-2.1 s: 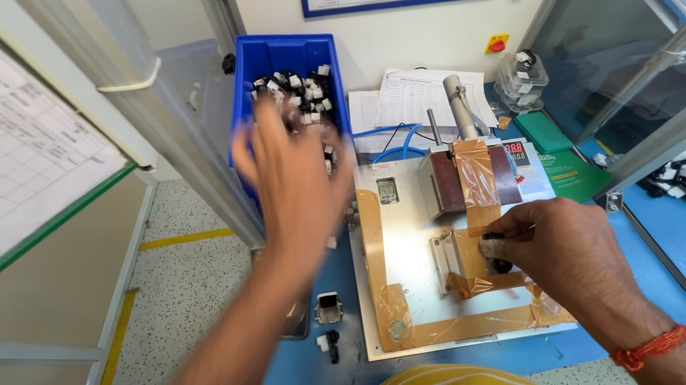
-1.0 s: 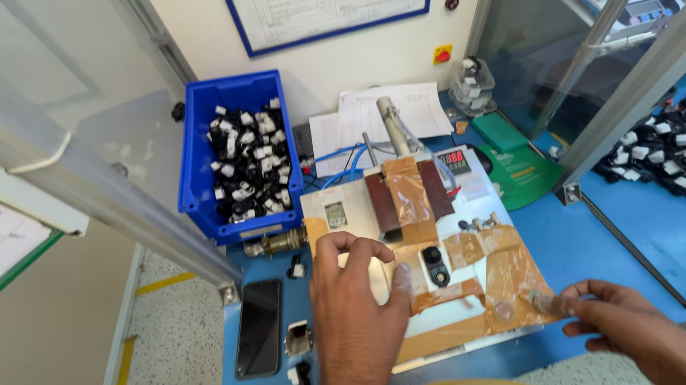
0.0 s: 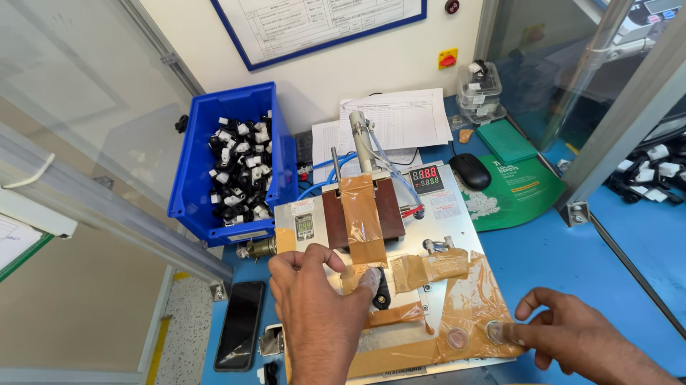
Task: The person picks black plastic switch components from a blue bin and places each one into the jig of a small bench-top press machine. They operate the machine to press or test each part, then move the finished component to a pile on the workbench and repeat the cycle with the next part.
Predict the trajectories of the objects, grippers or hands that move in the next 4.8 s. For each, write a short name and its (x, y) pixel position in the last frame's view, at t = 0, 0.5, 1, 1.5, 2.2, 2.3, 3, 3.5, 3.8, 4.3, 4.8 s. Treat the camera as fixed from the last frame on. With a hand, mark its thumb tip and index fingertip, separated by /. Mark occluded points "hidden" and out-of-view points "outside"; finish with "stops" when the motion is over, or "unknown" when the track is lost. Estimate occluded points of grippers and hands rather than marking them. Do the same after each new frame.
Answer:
black and white plastic switch component: (381, 289) (376, 288) (376, 288) (373, 287) (378, 290) (379, 290) (382, 287) (385, 288) (389, 289) (213, 205) hidden
black and white plastic switch component: hidden hidden hidden hidden (561, 346) (561, 352) (551, 332) (584, 353) (508, 370) (403, 291) (392, 285)
left hand: (375, 276)/(335, 267) (368, 277)/(326, 257) (366, 282)/(330, 263) (365, 282)/(329, 265) (373, 279)/(364, 265) (374, 282)/(365, 266) (379, 287)/(369, 269) (378, 285)/(368, 264) (381, 291)/(372, 257) (222, 203)/(196, 200) (213, 168)/(190, 155)
right hand: (498, 331)/(528, 327) (562, 298)/(585, 309) (594, 225)/(606, 236) (586, 237)/(599, 240) (574, 339)/(558, 332) (561, 344)/(554, 337) (509, 331)/(542, 332) (556, 336)/(560, 326) (504, 361)/(519, 347) (412, 291)/(426, 284) (380, 277)/(399, 267)

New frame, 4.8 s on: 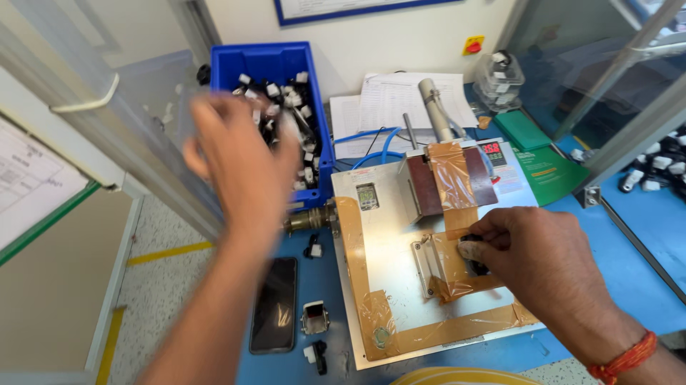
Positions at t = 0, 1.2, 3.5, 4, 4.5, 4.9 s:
black and white plastic switch component: (475, 255) (473, 257) (449, 260) (463, 258) (467, 257) (465, 262)
black and white plastic switch component: hidden hidden hidden (556, 318) (561, 298) (573, 301)
left hand: (292, 121)/(264, 103) (462, 246)/(427, 219) (438, 255)/(414, 234) (458, 250)/(446, 236) (462, 256)/(450, 236) (462, 256)/(456, 234)
right hand: (463, 246)/(478, 237) (550, 303)/(566, 310) (582, 233)/(585, 233) (570, 318)/(560, 306) (544, 301)/(565, 294) (556, 304)/(578, 285)

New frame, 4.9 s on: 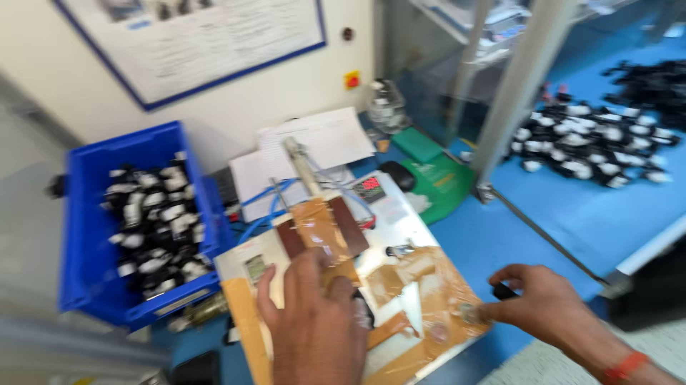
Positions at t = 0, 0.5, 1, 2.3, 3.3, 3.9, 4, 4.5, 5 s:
black and white plastic switch component: (504, 293) (519, 301) (468, 310) (387, 288) (363, 303) (355, 306) (355, 307) (321, 329) (304, 327)
left hand: (360, 304)/(348, 283) (355, 314)/(346, 281) (356, 301)/(346, 273) (141, 226)/(109, 208) (358, 306)/(327, 296) (350, 298)/(315, 300) (349, 299)/(312, 302) (315, 306)/(287, 304) (297, 315)/(278, 307)
right hand: (480, 309)/(497, 280) (495, 299)/(509, 285) (471, 318)/(477, 306) (479, 304)/(498, 288) (469, 302)/(492, 311) (463, 309)/(487, 308) (463, 310)/(487, 309) (464, 319)/(486, 326) (480, 291)/(498, 306)

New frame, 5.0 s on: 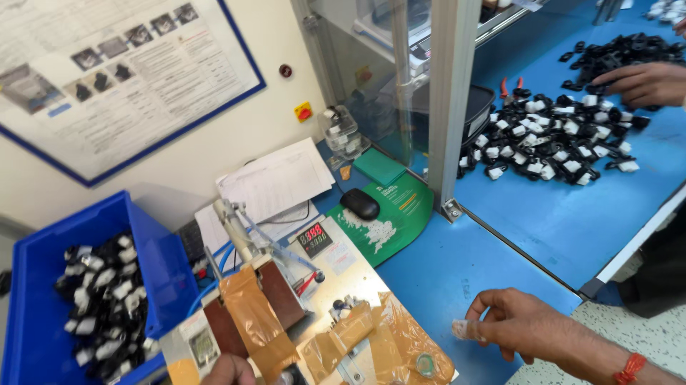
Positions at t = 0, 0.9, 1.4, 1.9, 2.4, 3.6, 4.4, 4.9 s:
black and white plastic switch component: (292, 378) outside outside (297, 384) hidden (326, 362) (329, 353) hidden
black and white plastic switch component: hidden hidden hidden (543, 254) (465, 344) (460, 327) (489, 328) (394, 362)
left hand: (276, 372)/(253, 368) outside (279, 384)/outside (278, 383)/(253, 376) unknown

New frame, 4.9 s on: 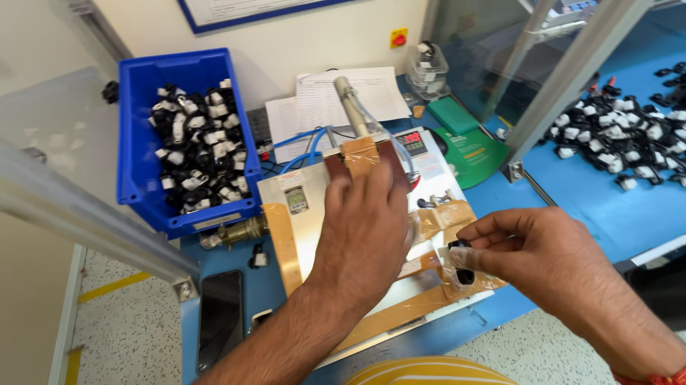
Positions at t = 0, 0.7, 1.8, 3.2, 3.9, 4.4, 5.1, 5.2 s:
black and white plastic switch component: (462, 262) (412, 241) (415, 244) (404, 240) (395, 245) (392, 247) (384, 252) (381, 253)
left hand: (400, 218)/(394, 196) (240, 244)/(229, 237) (334, 334)/(296, 318) (326, 320)/(294, 292) (384, 252)/(346, 221) (387, 240)/(347, 209) (379, 243)/(331, 222) (375, 247)/(326, 225)
right hand: (467, 261)/(471, 247) (409, 238)/(426, 231) (413, 243)/(428, 232) (426, 241)/(436, 227) (490, 268)/(507, 280) (478, 274)/(500, 282) (473, 273)/(493, 274) (476, 272)/(494, 272)

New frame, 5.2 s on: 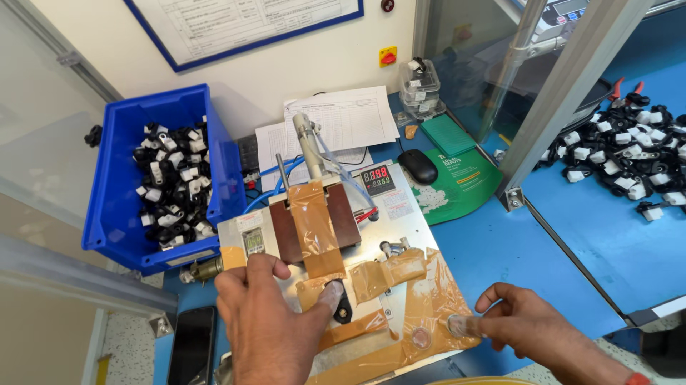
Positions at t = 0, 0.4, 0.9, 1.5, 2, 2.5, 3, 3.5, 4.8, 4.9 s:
black and white plastic switch component: hidden hidden hidden (556, 274) (491, 315) (501, 308) (498, 360) (404, 329) (342, 298) (342, 298)
left hand: (334, 294)/(280, 271) (326, 304)/(267, 277) (323, 301)/(270, 283) (327, 298)/(284, 267) (338, 299)/(326, 275) (344, 296)/(335, 278) (342, 298)/(330, 274) (323, 278)/(310, 238) (279, 354)/(272, 317) (279, 346)/(274, 315)
right hand: (459, 318)/(486, 315) (547, 244)/(560, 257) (537, 231)/(553, 240) (517, 265)/(529, 273) (468, 317)/(479, 317) (468, 314)/(494, 305) (487, 344)/(492, 328) (414, 324)/(425, 310) (500, 318)/(514, 325) (498, 315)/(512, 325)

